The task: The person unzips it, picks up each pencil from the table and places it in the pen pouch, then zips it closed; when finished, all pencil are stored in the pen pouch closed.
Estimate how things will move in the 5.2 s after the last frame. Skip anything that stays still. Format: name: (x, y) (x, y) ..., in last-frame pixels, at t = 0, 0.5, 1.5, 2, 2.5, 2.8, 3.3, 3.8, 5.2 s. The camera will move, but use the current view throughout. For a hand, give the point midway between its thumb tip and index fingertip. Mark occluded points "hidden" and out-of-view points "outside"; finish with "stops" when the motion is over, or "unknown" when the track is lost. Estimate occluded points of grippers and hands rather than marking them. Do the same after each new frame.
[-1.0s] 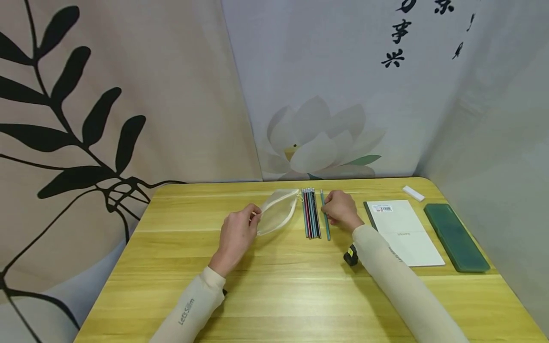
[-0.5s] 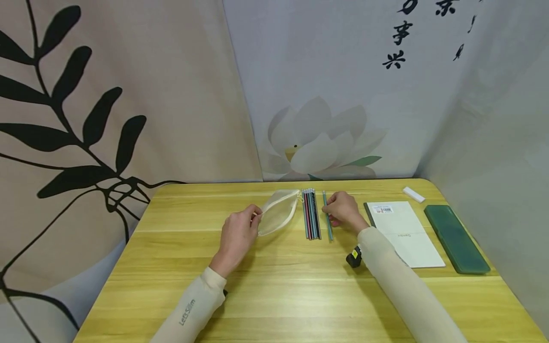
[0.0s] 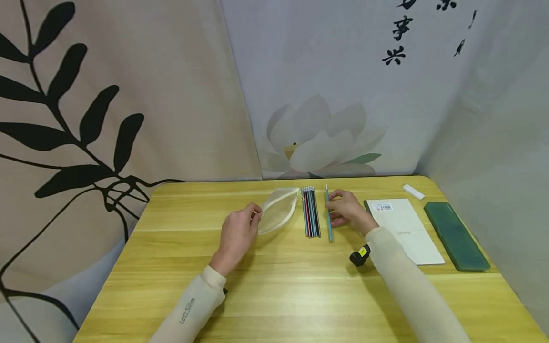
light blue pencil: (329, 214) (310, 227) (280, 219) (276, 218) (273, 216) (272, 217) hidden hidden hidden
right hand: (321, 203) (301, 211) (279, 206) (279, 203) (276, 201) (274, 203) (272, 204) (274, 203) (314, 201)

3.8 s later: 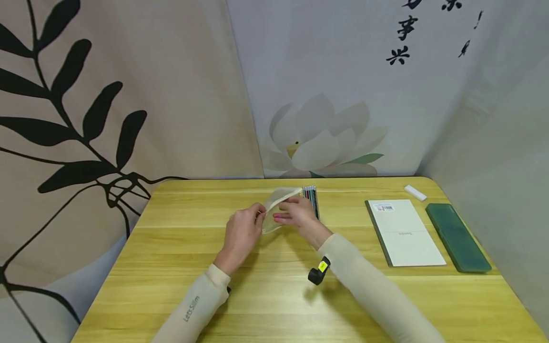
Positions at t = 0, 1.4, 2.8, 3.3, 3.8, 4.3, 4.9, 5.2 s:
right hand: (276, 202) (316, 200) (314, 205) stops

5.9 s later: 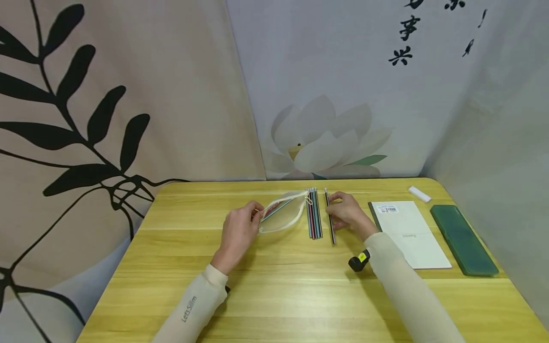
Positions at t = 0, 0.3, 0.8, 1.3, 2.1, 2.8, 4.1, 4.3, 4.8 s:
black pencil: (330, 217) (324, 216) (301, 230) (287, 222) (278, 219) (276, 219) hidden hidden (273, 208)
left hand: (258, 211) (259, 211) (259, 211) (261, 213) (268, 218) (267, 216) (266, 214) (261, 212) (256, 210)
right hand: (322, 205) (318, 204) (295, 216) (285, 209) (285, 203) (277, 208) (266, 214) (266, 211) (291, 194)

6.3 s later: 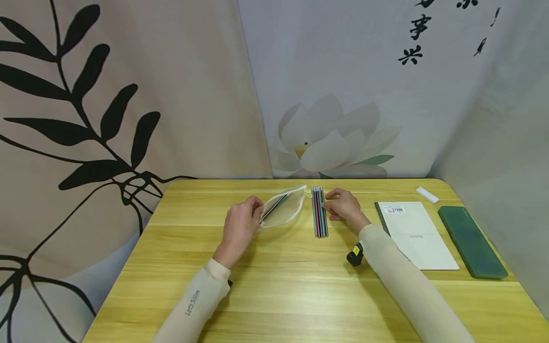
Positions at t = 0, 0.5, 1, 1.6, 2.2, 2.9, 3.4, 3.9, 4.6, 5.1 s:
black pencil: (325, 212) (328, 212) (329, 212) (330, 214) (331, 213) (312, 226) (285, 216) (280, 214) (280, 212) hidden
left hand: (258, 207) (258, 207) (257, 207) (257, 208) (258, 208) (262, 208) (264, 211) (267, 213) stops
right hand: (319, 201) (321, 202) (321, 203) (321, 204) (323, 201) (301, 211) (284, 202) (285, 199) (282, 203) (275, 205)

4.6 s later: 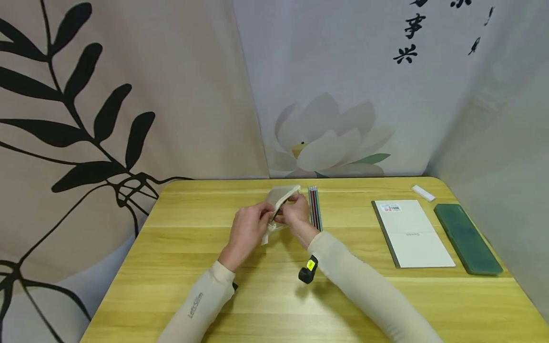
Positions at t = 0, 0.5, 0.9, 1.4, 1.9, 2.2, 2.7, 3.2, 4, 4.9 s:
left hand: (268, 212) (267, 212) (262, 210) stops
right hand: (279, 203) (272, 205) (267, 205) (295, 190) (319, 193) (316, 200) (313, 201) (317, 203) (320, 205) (319, 199)

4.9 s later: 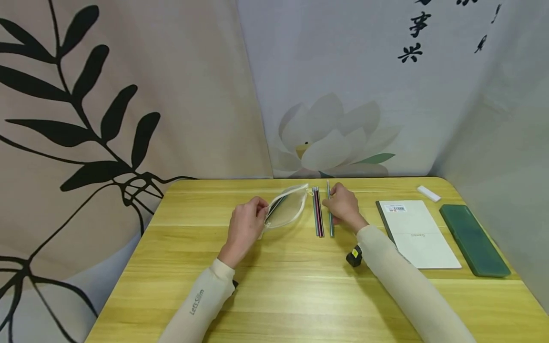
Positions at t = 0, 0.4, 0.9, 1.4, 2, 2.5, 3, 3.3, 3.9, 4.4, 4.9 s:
light blue pencil: (330, 209) (319, 204) (299, 218) (284, 216) (280, 216) (280, 214) (278, 213) (276, 213) (274, 217) hidden hidden
right hand: (322, 199) (314, 192) (296, 206) (283, 202) (287, 199) (287, 199) (284, 200) (280, 201) (276, 203) (299, 196) (318, 200)

